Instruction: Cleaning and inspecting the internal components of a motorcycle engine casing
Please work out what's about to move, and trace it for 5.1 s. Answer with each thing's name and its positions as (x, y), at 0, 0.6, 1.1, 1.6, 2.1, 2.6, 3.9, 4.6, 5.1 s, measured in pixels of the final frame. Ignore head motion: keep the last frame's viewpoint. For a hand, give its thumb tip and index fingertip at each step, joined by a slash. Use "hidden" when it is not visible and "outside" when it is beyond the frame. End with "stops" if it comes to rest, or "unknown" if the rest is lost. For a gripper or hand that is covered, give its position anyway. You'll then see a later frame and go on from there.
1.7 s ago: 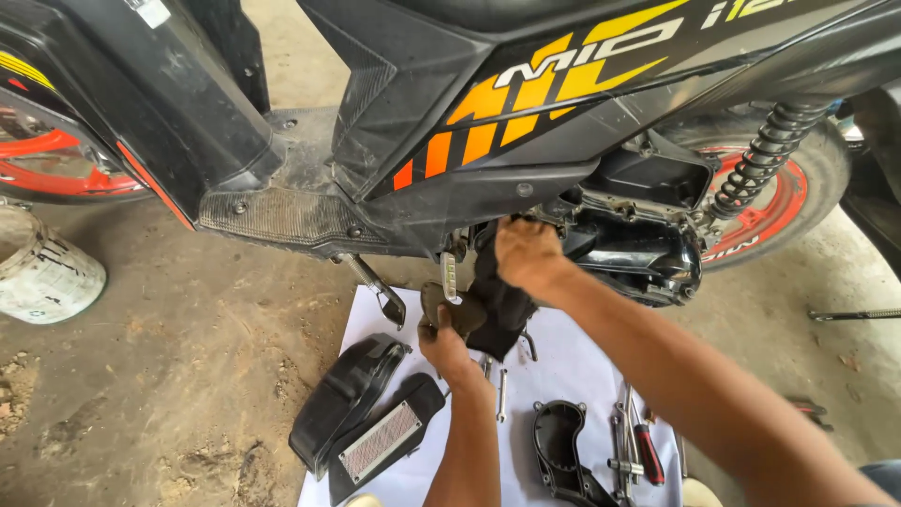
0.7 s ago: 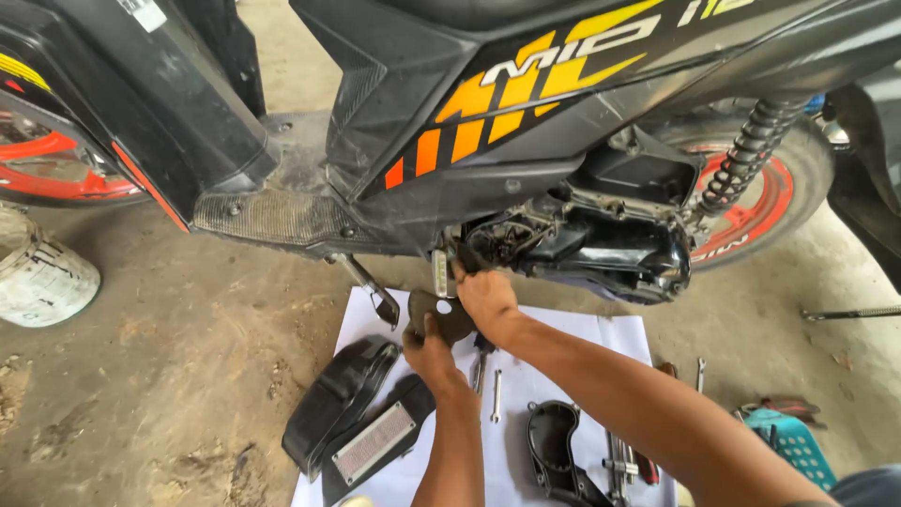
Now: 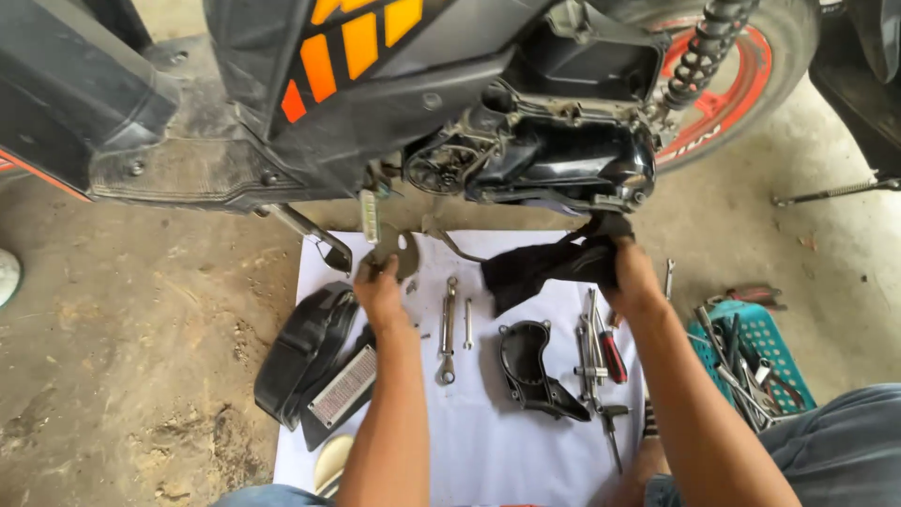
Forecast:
black cleaning rag: (556, 263) (558, 256) (497, 287) (530, 312) (516, 318) (503, 303) (566, 230) (500, 161) (639, 112)
gray kidney-shaped filter pad: (394, 258) (401, 288) (407, 297) (390, 383) (398, 389) stops
left hand: (391, 251)/(380, 250) (393, 286)/(375, 277) (399, 291)/(386, 284) (380, 367)/(376, 354) (411, 329)/(410, 326) (455, 294)/(443, 298) (521, 247)/(499, 214) (501, 251)/(506, 242) (484, 240)/(489, 235)
right hand: (609, 234)/(600, 240) (552, 237)/(547, 237) (504, 272)/(496, 270) (520, 287)/(521, 293) (505, 300)/(505, 302) (497, 291)/(498, 275) (572, 232)/(577, 211) (518, 187)/(510, 138) (641, 147)/(628, 130)

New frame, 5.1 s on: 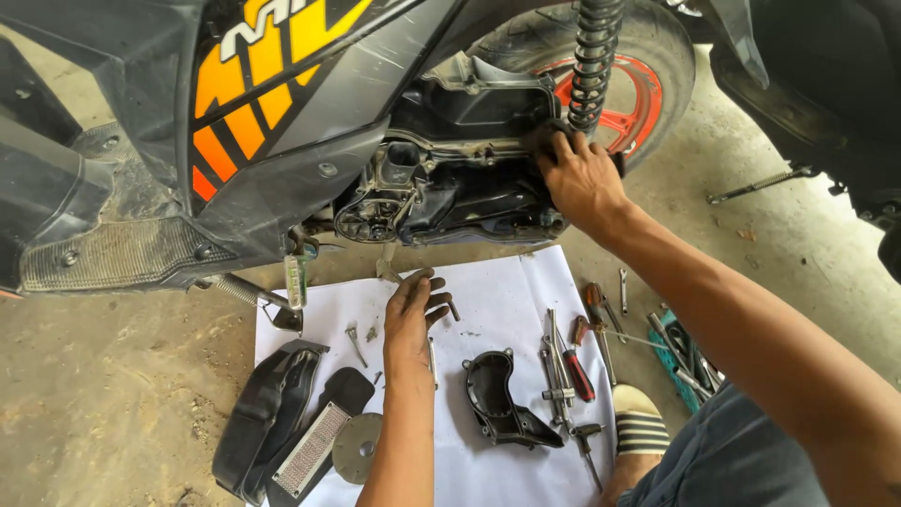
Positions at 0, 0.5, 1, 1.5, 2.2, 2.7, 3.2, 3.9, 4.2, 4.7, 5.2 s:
black cleaning rag: (549, 141) (502, 152) (427, 134) (440, 121) (433, 123) (433, 175) (491, 204) (444, 215) (367, 202) (417, 248) (566, 267)
left hand: (425, 281)/(432, 274) (427, 275)/(435, 267) (443, 279)/(450, 272) (440, 273)/(448, 269) (440, 294)/(446, 287) (448, 294)/(456, 287) (411, 309)/(418, 303) (405, 303)/(414, 294) (403, 302)/(412, 295) (403, 294)/(410, 288) (576, 258)/(578, 261)
right hand: (556, 172)/(543, 158) (501, 150)/(501, 119) (434, 133)/(404, 119) (442, 132)/(424, 118) (418, 113)/(415, 102) (400, 115)/(391, 90) (485, 175)/(478, 165) (407, 222)/(382, 211) (338, 235)/(326, 229) (417, 261)/(388, 259) (637, 273)/(620, 240)

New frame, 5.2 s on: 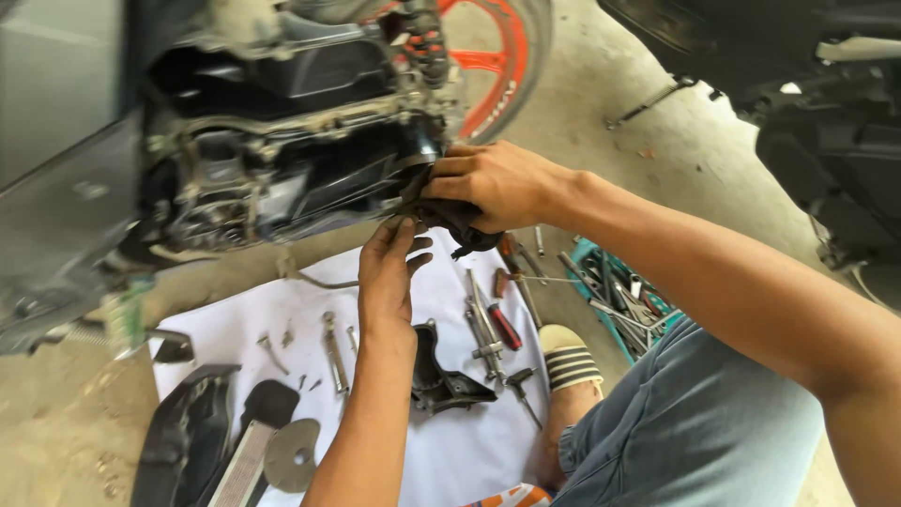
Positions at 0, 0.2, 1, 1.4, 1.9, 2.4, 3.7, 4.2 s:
black cleaning rag: (456, 221) (513, 174) (558, 184) (527, 236) stops
left hand: (407, 221)/(414, 222) (458, 189)/(465, 194) (528, 160)/(519, 169) (506, 177)/(506, 183) (289, 230)/(286, 224) (178, 266)/(192, 269) (197, 264)/(197, 260) (183, 264)/(163, 260)
right hand: (459, 223)/(430, 194) (514, 191)/(496, 150) (559, 178)/(558, 168) (547, 184)/(550, 175) (385, 132)/(387, 131) (249, 204)/(244, 192) (217, 173)/(204, 152) (370, 209)/(377, 195)

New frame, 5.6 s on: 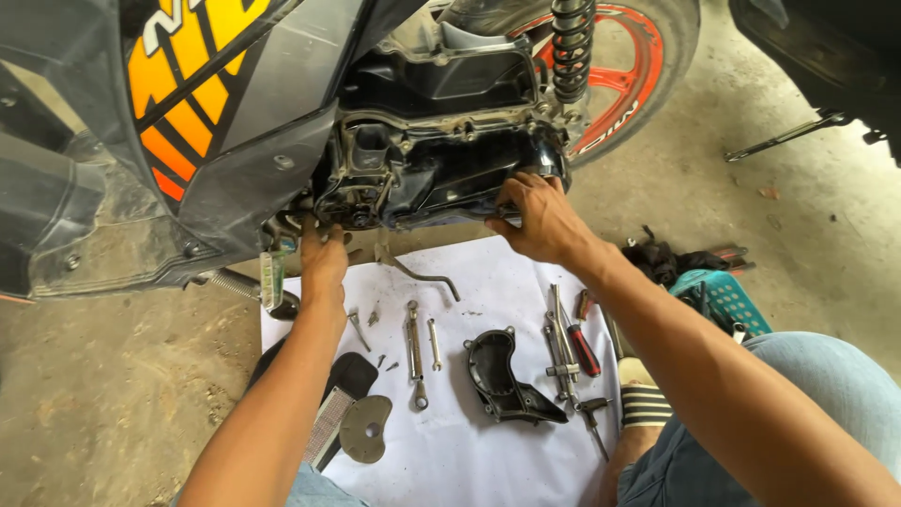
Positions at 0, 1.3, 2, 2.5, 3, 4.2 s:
metal kick-start lever: (512, 213) (538, 210) (543, 222) (545, 212) stops
left hand: (331, 231)/(309, 221) (311, 213)/(320, 222) (310, 196)/(324, 204) (329, 219)/(333, 195) (318, 223)/(313, 204) (320, 192)/(314, 203)
right hand: (492, 227)/(502, 208) (508, 228)/(516, 236) (501, 243)/(545, 279) (366, 185)/(375, 124) (377, 178)/(389, 147) (370, 176)/(382, 155)

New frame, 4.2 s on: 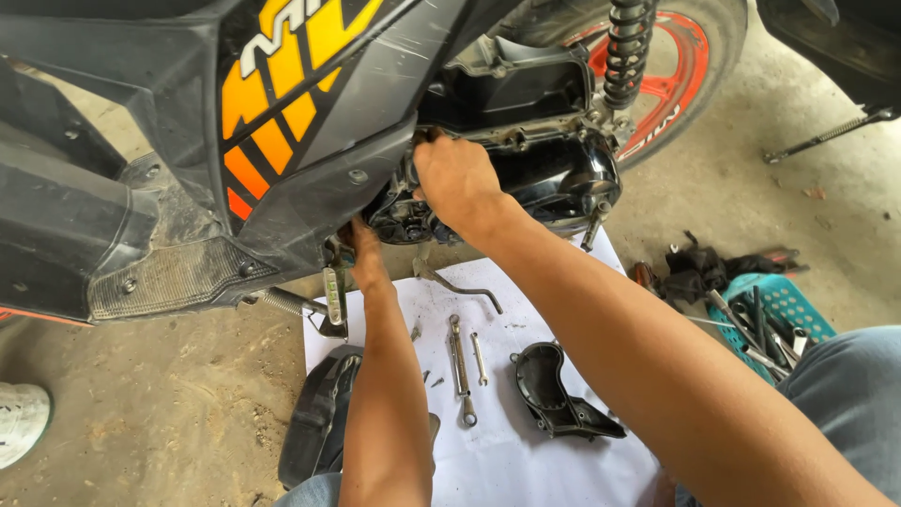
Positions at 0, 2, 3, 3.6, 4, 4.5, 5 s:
left hand: (359, 210)/(350, 221) (370, 205)/(352, 221) (359, 213)/(362, 210) (365, 231)/(349, 217) stops
right hand: (423, 193)/(435, 172) (429, 189)/(440, 164) (433, 186)/(436, 142) stops

